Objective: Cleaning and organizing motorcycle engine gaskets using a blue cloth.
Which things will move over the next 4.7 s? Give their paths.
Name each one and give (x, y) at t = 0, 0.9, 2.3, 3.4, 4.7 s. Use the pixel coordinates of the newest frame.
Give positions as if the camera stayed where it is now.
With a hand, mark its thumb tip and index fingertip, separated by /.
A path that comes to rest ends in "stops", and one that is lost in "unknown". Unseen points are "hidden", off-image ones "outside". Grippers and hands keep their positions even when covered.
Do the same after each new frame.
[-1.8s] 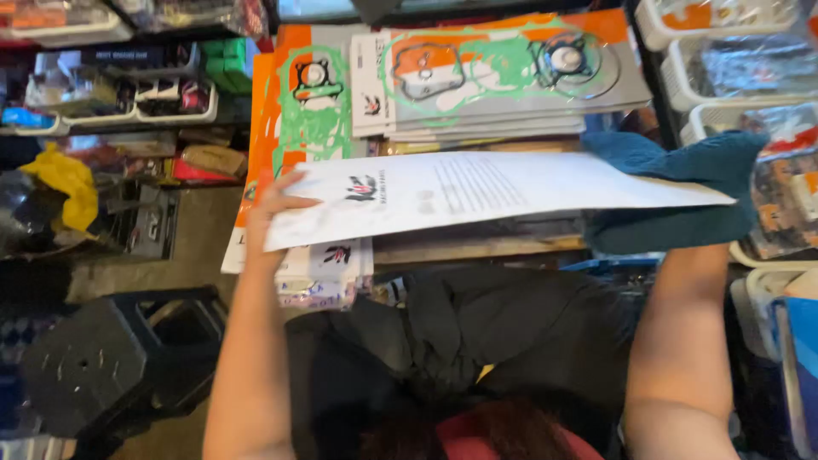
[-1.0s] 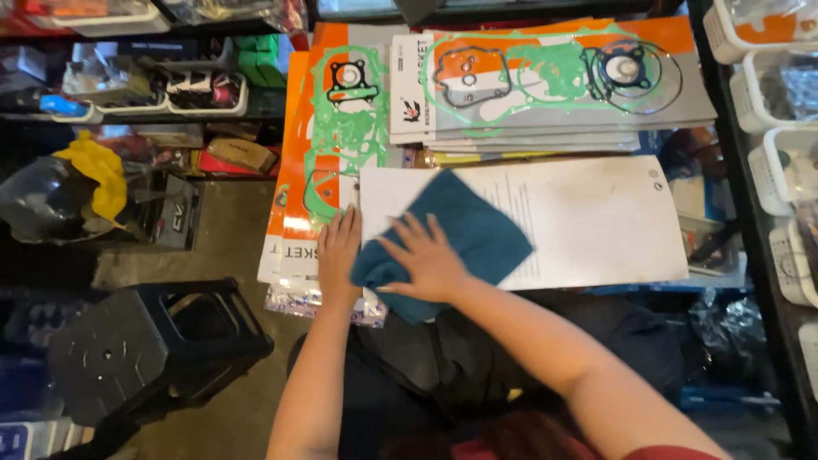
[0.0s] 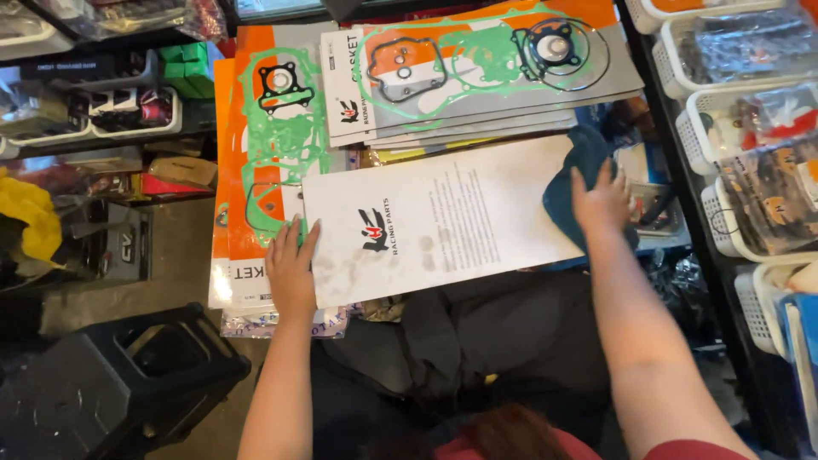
blue cloth: (585, 189) (554, 190) (373, 217) (583, 183) (562, 191)
gasket pack with black O-rings: (460, 217) (463, 222) (465, 216) (459, 214) (379, 35)
left hand: (304, 250)/(320, 225) (303, 251)/(315, 229) (308, 252)/(310, 234) (292, 262)/(310, 222) (152, 111)/(123, 104)
right hand: (573, 171)/(608, 160) (498, 187)/(505, 162) (321, 229)/(307, 196) (587, 157)/(605, 146) (549, 197)/(560, 176)

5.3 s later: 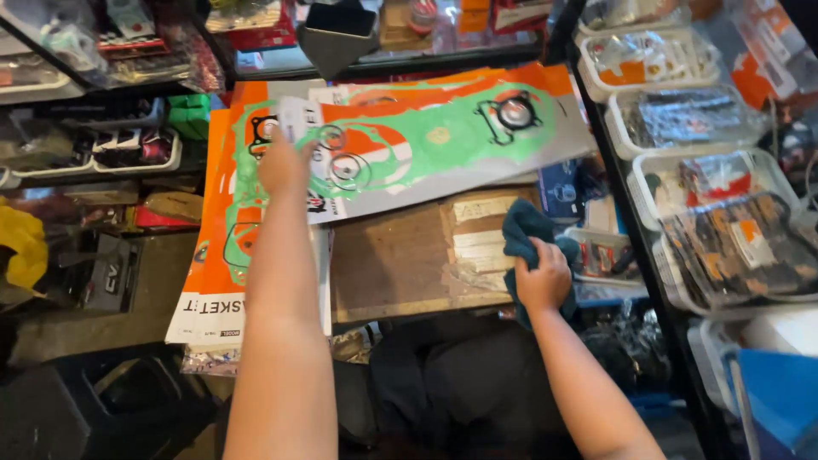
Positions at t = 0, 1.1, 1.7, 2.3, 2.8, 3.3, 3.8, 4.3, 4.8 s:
blue cloth: (532, 253) (533, 249) (532, 252) (533, 255) (535, 256) (522, 224) (552, 230) (578, 235) (410, 280)
gasket pack with rectangular black seal: (249, 211) (249, 211) (248, 219) (211, 253) (55, 311) (394, 343) (423, 301) (419, 265) (421, 268)
left hand: (315, 144)/(281, 136) (286, 337)/(257, 303) (294, 357)/(275, 300) (171, 376)/(209, 338) outside (184, 360)/(202, 340) (249, 293)/(272, 279) (265, 291)/(285, 269) (262, 294)/(269, 264)
right hand: (519, 258)/(530, 239) (523, 258)/(531, 241) (526, 257)/(533, 242) (526, 259)/(532, 244) (529, 259)/(534, 243) (547, 269)/(535, 258) (583, 228)/(592, 227) (585, 275)/(588, 258) (350, 304)/(365, 255)

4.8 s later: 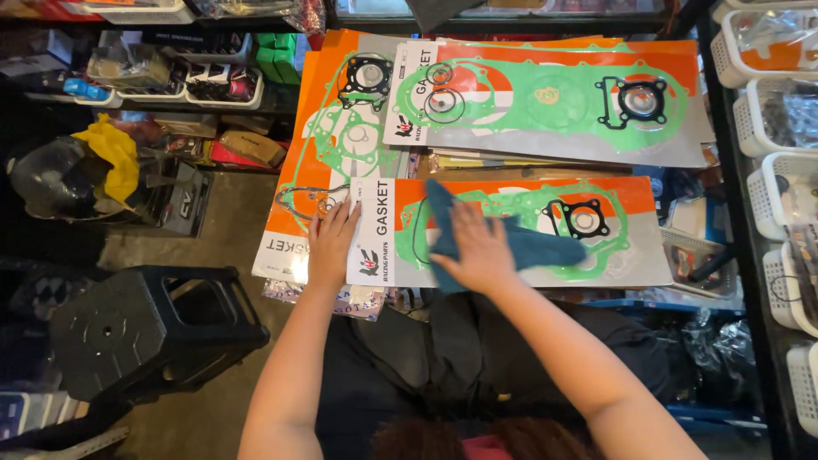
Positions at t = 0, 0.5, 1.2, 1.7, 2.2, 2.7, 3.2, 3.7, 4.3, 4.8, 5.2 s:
blue cloth: (496, 243) (430, 228) (458, 230) (645, 233) (497, 241) (557, 226) (633, 227) (615, 221) (622, 225) (616, 225) (609, 224)
gasket pack with rectangular black seal: (509, 233) (511, 234) (509, 233) (499, 230) (509, 230) (504, 227) (507, 230) (507, 231) (506, 228) (490, 227) (490, 230)
right hand: (432, 257)/(453, 211) (365, 226)/(375, 192) (397, 231)/(415, 189) (617, 228)/(638, 202) (437, 234)/(450, 201) (503, 208)/(509, 182) (614, 187)/(644, 179) (584, 229)/(629, 185) (585, 208)/(628, 181) (575, 205)/(624, 181) (579, 230)/(621, 183)

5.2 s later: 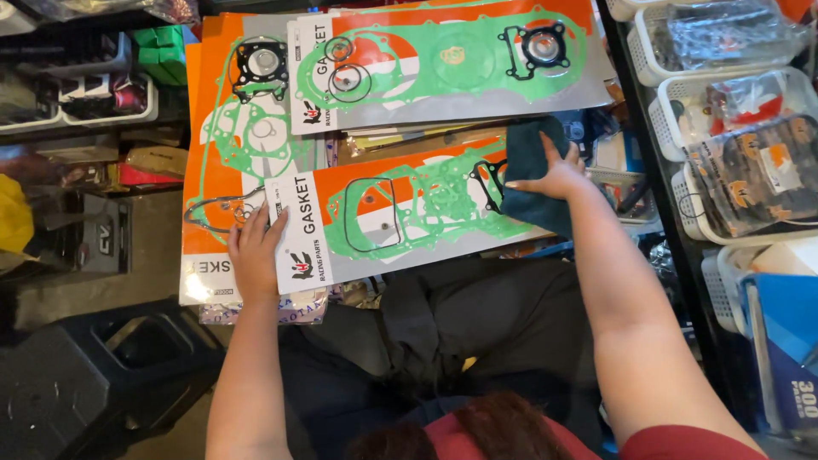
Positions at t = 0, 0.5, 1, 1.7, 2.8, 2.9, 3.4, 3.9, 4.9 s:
right hand: (513, 188)/(544, 133) (497, 174)/(544, 136) (515, 183)/(544, 133) (514, 173)/(543, 133) (524, 175)/(549, 134) (526, 177)/(549, 135) (520, 194)/(548, 135) (497, 166)/(546, 131) (497, 174)/(543, 139)

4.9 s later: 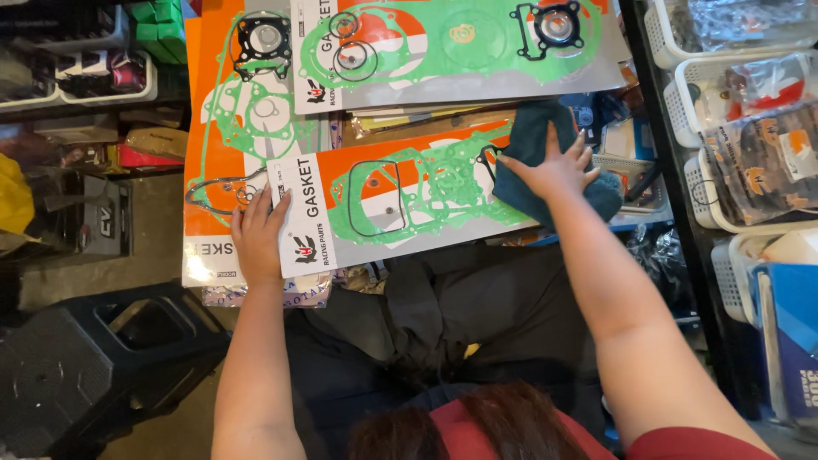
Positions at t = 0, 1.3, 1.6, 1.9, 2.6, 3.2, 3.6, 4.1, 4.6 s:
blue cloth: (550, 166) (422, 206) (424, 205) (424, 206) (424, 205) (425, 206) (425, 205) (527, 180) (545, 180)
gasket pack with rectangular black seal: (428, 188) (444, 192) stops
right hand: (504, 159)/(552, 123) (357, 217)/(353, 178) (369, 206)/(365, 183) (369, 203)/(369, 179) (369, 202)/(370, 183) (369, 202)/(371, 184) (366, 207)/(369, 185) (477, 172)/(500, 143) (495, 156)/(526, 132)

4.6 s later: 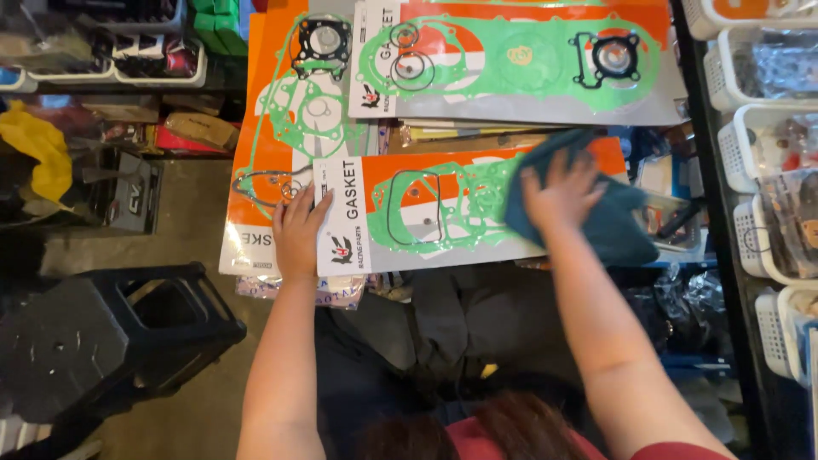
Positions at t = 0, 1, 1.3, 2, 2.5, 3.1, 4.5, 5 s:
blue cloth: (575, 201) (593, 193) (579, 198) (389, 211) (383, 209) (386, 209) (393, 207) (405, 210)
left hand: (321, 217)/(332, 193) (330, 220)/(331, 193) (328, 218)/(329, 190) (310, 212)/(307, 185) (312, 213)/(303, 181) (312, 214)/(308, 181) (318, 212)/(325, 193) (320, 214)/(324, 194)
right hand: (527, 172)/(561, 151) (572, 146)/(597, 138) (537, 166)/(563, 147) (325, 234)/(311, 199) (322, 207)/(329, 166) (337, 200)/(333, 170) (342, 219)/(334, 183) (356, 234)/(352, 201)

